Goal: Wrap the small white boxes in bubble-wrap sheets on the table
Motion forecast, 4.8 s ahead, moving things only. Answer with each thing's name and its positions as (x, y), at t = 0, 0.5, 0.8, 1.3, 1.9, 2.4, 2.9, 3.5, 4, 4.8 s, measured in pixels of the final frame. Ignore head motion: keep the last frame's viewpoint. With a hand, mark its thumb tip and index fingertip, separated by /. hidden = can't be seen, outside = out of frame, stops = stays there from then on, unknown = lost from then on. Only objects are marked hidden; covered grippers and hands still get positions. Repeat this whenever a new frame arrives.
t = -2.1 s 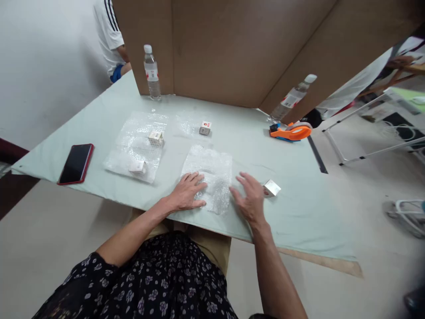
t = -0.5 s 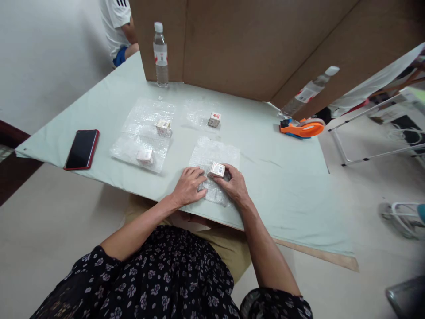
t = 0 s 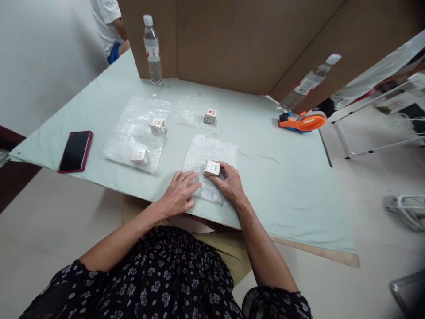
small white box: (212, 169) (213, 169) (215, 168) (216, 169) (213, 177) (209, 177) (206, 177) (207, 177) (208, 177) (215, 178)
clear bubble-wrap sheet: (210, 167) (212, 161) (212, 159) (214, 160) (211, 167) (212, 165) (210, 165) (210, 164) (214, 163) (221, 172)
left hand: (190, 196)/(201, 186) (202, 176)/(203, 178) (205, 172)/(206, 171) (210, 167)/(207, 169) (210, 172)/(206, 174) (209, 172)/(206, 174) (188, 167)/(186, 163) (194, 169)/(187, 172) (201, 168)/(198, 169) (208, 176)/(211, 175)
right hand: (209, 174)/(212, 163) (218, 187)/(221, 166) (221, 173)/(224, 178) (221, 170)/(224, 175) (220, 176)/(221, 179) (214, 185)/(207, 180) (208, 182)/(204, 175) (208, 182)/(204, 176) (208, 181)/(206, 177) (240, 187)/(243, 180)

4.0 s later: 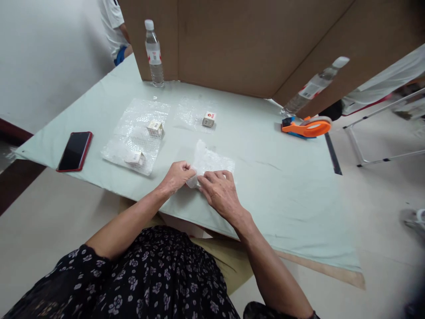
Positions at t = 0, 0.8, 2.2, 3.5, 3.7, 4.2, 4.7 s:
small white box: (201, 182) (209, 183) (208, 186) (207, 185) (208, 186) stops
clear bubble-wrap sheet: (211, 167) (218, 176) (212, 174) stops
left hand: (195, 172)/(191, 173) (202, 180)/(206, 180) (205, 184)/(212, 181) (206, 183)/(204, 179) (206, 184)/(206, 178) (207, 183)/(211, 184) (206, 184)/(213, 181)
right hand: (202, 186)/(200, 181) (233, 194)/(238, 186) (215, 178)/(226, 167) (224, 177)/(221, 162) (221, 173)/(214, 167) (213, 171)/(205, 168) (212, 163)/(217, 160)

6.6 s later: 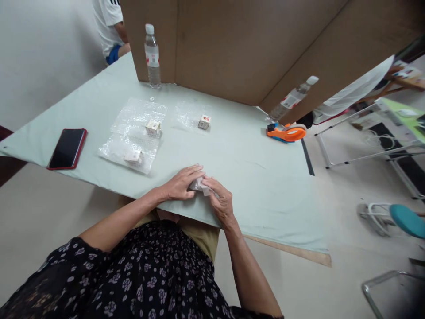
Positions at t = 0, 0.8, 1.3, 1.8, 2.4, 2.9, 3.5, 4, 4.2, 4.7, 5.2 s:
small white box: (199, 186) (203, 183) (204, 181) (200, 180) (201, 180) (201, 179) (200, 178) (200, 178) (201, 176) (201, 176) (196, 176)
clear bubble-wrap sheet: (201, 185) (203, 180) (204, 178) (200, 176) (201, 178) (201, 178) (200, 177) (200, 177) (201, 176) (200, 176) (194, 176)
left hand: (192, 192)/(206, 175) (201, 182)/(204, 171) (202, 182)/(205, 172) (198, 177)/(196, 169) (200, 173)/(199, 169) (198, 172)/(202, 171) (197, 171)/(201, 170) (197, 171)/(201, 169) (197, 170)/(200, 166) (192, 171)/(195, 162) (184, 171)/(188, 163)
right hand: (207, 189)/(200, 183) (203, 179)/(204, 166) (210, 168)/(207, 164) (205, 163)/(207, 165) (206, 174)/(201, 173) (205, 174)/(199, 173) (206, 175)/(201, 171) (208, 177)/(203, 168) (201, 186)/(204, 165) (202, 183)/(203, 164) (196, 185)/(200, 165)

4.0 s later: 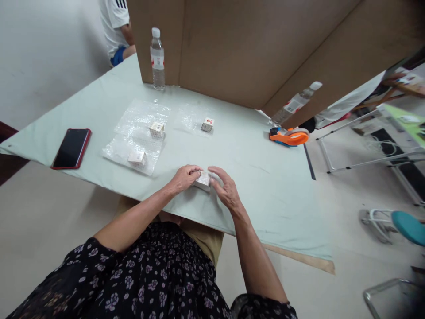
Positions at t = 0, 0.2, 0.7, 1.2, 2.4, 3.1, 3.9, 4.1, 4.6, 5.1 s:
left hand: (200, 173)/(204, 171) (200, 172)/(204, 168) (195, 173)/(198, 164) (188, 172)/(192, 165) (177, 189)/(177, 176) (199, 177)/(202, 169) (200, 178)/(199, 167) (201, 178)/(201, 165) (199, 179)/(203, 170) (198, 179)/(202, 170)
right hand: (211, 179)/(207, 170) (204, 188)/(207, 167) (205, 185)/(206, 166) (200, 187)/(204, 167) (213, 210)/(216, 196) (210, 168)/(214, 175) (206, 166)/(206, 170) (205, 171)/(203, 174) stops

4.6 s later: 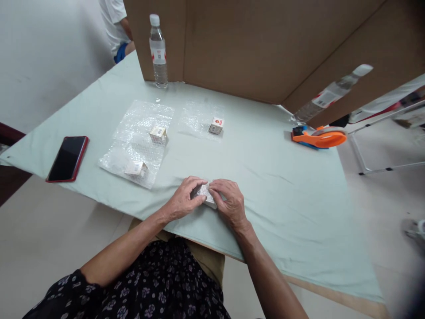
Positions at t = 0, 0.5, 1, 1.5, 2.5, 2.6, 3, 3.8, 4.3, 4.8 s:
clear bubble-wrap sheet: (207, 194) (206, 192) (207, 190) (207, 190) (207, 190) (207, 190) (209, 191) (216, 186) (218, 188) (209, 187)
left hand: (204, 195)/(208, 183) (203, 195)/(207, 183) (202, 194)/(207, 182) (197, 199)/(198, 176) (202, 196)/(201, 167) (202, 196)/(201, 167) (208, 192)/(206, 170) (213, 203)/(211, 170) (216, 199)/(215, 176) (209, 183)/(208, 185)
right hand: (210, 187)/(207, 189) (209, 188)/(206, 189) (211, 189)/(207, 187) (216, 205)/(219, 184) (218, 195)/(220, 178) (216, 193)/(217, 181) (211, 182)/(210, 182) (235, 164)/(232, 170) (237, 170)/(232, 174) (223, 180)/(217, 181)

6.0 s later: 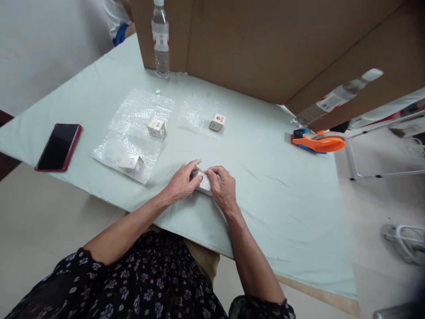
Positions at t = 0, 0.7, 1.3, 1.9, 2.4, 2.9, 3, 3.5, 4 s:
small white box: (205, 182) (205, 183) (204, 181) (204, 182) (198, 194) (272, 161) (275, 157) stops
clear bubble-wrap sheet: (205, 181) (205, 183) (203, 181) (204, 182) (197, 194) (269, 162) (272, 158) stops
left hand: (200, 176)/(200, 160) (197, 176)/(199, 162) (195, 186)/(196, 168) (199, 187)/(201, 164) (190, 194)/(192, 171) (188, 194)/(191, 183) (188, 194)/(191, 184) (188, 189)/(195, 182) (200, 131)/(204, 132)
right hand: (209, 170)/(207, 174) (223, 190)/(220, 182) (213, 183)/(214, 175) (200, 189)/(203, 174) (194, 202)/(197, 187) (262, 167)/(270, 155) (268, 159)/(276, 151) (273, 159)/(288, 148) (217, 130)/(222, 115)

